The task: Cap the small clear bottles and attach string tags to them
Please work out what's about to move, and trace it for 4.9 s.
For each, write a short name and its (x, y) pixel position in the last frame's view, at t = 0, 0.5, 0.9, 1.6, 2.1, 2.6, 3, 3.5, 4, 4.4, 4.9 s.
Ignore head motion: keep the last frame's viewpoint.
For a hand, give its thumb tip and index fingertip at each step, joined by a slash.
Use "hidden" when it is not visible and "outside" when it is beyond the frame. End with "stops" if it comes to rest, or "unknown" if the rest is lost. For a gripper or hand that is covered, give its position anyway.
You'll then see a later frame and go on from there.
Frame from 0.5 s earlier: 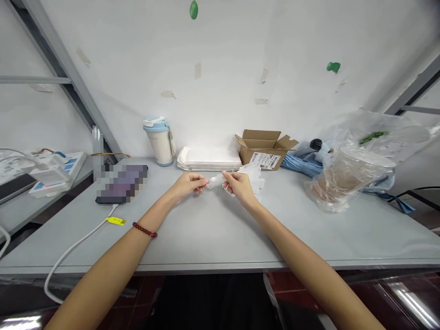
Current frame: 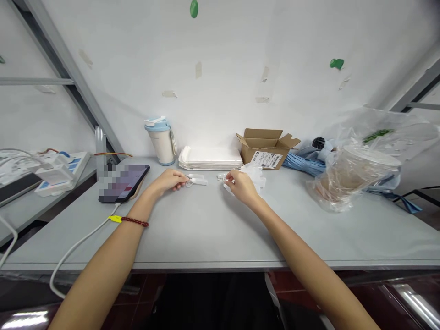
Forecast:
small clear bottle with white cap: hidden hidden (226, 185) (221, 181) (221, 179) (221, 178) (220, 179) (220, 179) (220, 180) (220, 179) (216, 185)
left hand: (192, 181)/(187, 184) (187, 173)/(185, 178) (196, 177)/(196, 180) (205, 185)/(207, 179) (210, 174)/(210, 178) (212, 178)/(210, 183) (213, 178)/(211, 183) (214, 178)/(211, 184) (213, 177)/(210, 184) (213, 177)/(210, 184) (213, 182)/(210, 188)
right hand: (228, 182)/(226, 181) (229, 187)/(229, 184) (227, 191)/(228, 185) (221, 184)/(222, 188) (224, 177)/(223, 184) (220, 173)/(225, 184) (219, 174)/(224, 185) (219, 174)/(226, 185) (219, 174)/(226, 185) (220, 174)/(227, 185) (216, 177)/(226, 188)

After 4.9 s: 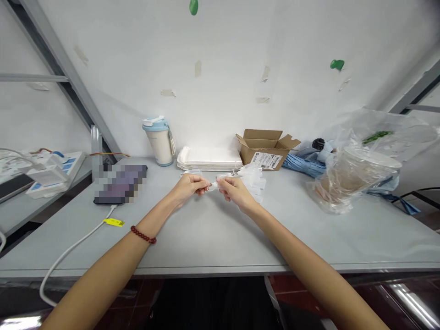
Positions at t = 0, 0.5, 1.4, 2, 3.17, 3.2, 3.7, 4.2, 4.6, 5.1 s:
small clear bottle with white cap: (215, 186) (209, 180) (194, 177) stops
left hand: (212, 183)/(208, 189) (201, 179)/(198, 184) (186, 178)/(186, 181) (196, 179)/(191, 182) (205, 177)/(203, 181) (205, 177)/(203, 182) (206, 178)/(203, 182) (206, 177)/(203, 181) (206, 178)/(203, 182) (208, 181)/(204, 186)
right hand: (215, 178)/(225, 190) (219, 176)/(218, 179) (226, 192)/(225, 184) (221, 183)/(217, 181) (218, 181)/(212, 183) stops

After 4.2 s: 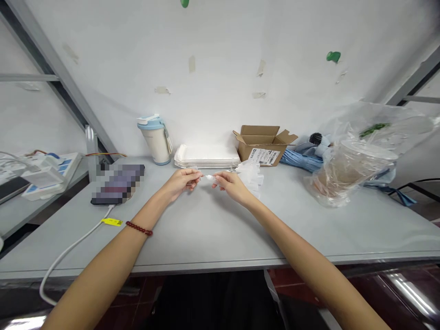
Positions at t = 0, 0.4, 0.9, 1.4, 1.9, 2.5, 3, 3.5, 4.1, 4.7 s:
small clear bottle with white cap: (212, 178) (212, 177) (211, 180) (212, 184) (212, 183) (206, 189) (192, 179) (196, 180) (196, 180) hidden
left hand: (203, 174)/(201, 179) (203, 175)/(201, 179) (205, 178)/(202, 183) (207, 182)/(204, 187) (202, 178)/(202, 183) (200, 191)/(198, 195) (186, 180)/(184, 182) (195, 182)/(193, 179) (198, 179)/(196, 177) (204, 171)/(201, 168)
right hand: (216, 177)/(211, 179) (216, 177)/(211, 179) (216, 179)/(210, 181) (216, 181)/(210, 183) (215, 179)/(212, 183) (208, 187)/(204, 189) (226, 175)/(217, 169) (225, 181)/(214, 176) (221, 180)/(210, 178) (221, 169)/(223, 168)

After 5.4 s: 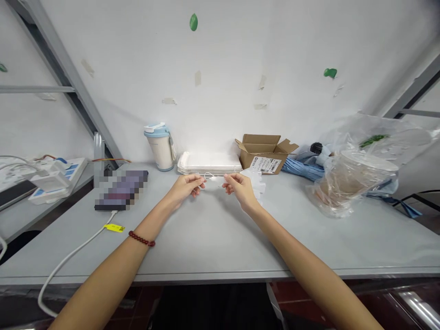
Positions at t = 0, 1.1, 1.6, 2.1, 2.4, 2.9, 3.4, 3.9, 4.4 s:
small clear bottle with white cap: (217, 179) (218, 180) (217, 184) (216, 186) (216, 186) (218, 183) (201, 171) (196, 174) (198, 174)
left hand: (207, 179)/(205, 184) (208, 180)/(206, 185) (210, 184)/(208, 188) (210, 185)/(207, 190) (211, 186)/(208, 191) (206, 181)/(206, 188) (195, 174)/(192, 178) (186, 174)/(185, 174) (198, 179)/(196, 180)
right hand: (224, 174)/(225, 180) (224, 174)/(224, 182) (222, 177)/(223, 184) (221, 180)/(223, 189) (221, 179)/(223, 188) (224, 174)/(228, 186) (226, 177)/(226, 178) (243, 182)/(234, 179) (248, 180)/(239, 176)

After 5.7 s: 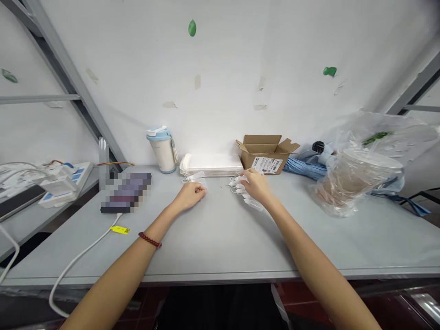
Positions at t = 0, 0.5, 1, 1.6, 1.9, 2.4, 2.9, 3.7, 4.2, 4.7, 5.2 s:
small clear bottle with white cap: (243, 178) (225, 181) (224, 184) (222, 184) (223, 184) (223, 185) (221, 187) (220, 188) (221, 187) (198, 175) (197, 176)
left hand: (208, 192)/(205, 196) (213, 188)/(212, 183) (215, 187)/(213, 191) (214, 184)/(214, 190) (213, 183)/(214, 189) (214, 183)/(214, 189) (215, 186)/(212, 193) (215, 187)/(212, 195) (216, 187)/(213, 193) (189, 175)/(187, 179) (186, 179)/(187, 180)
right hand: (243, 179)/(240, 176) (228, 176)/(227, 182) (225, 176)/(228, 185) (224, 176)/(230, 189) (225, 175)/(231, 189) (225, 176)/(230, 189) (221, 179)/(228, 196) (220, 179)/(230, 197) (222, 178)/(232, 195) (236, 178)/(234, 178) (247, 182)/(240, 180)

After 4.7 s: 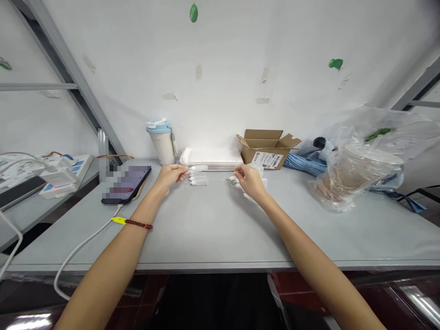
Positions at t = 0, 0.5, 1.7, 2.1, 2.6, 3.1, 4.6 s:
thin string tag loop: hidden hidden hidden (229, 167) (214, 180) stops
left hand: (190, 169)/(187, 173) (186, 173)/(187, 173) (204, 183)/(206, 180) (213, 179)/(212, 178) (216, 177)/(215, 180) (216, 177)/(214, 181) (218, 181)/(213, 187)
right hand: (236, 173)/(234, 172) (247, 177)/(240, 175) (224, 186)/(225, 183) (232, 171)/(225, 163) (218, 182)/(213, 185) (219, 182)/(217, 182) (218, 183)/(220, 182)

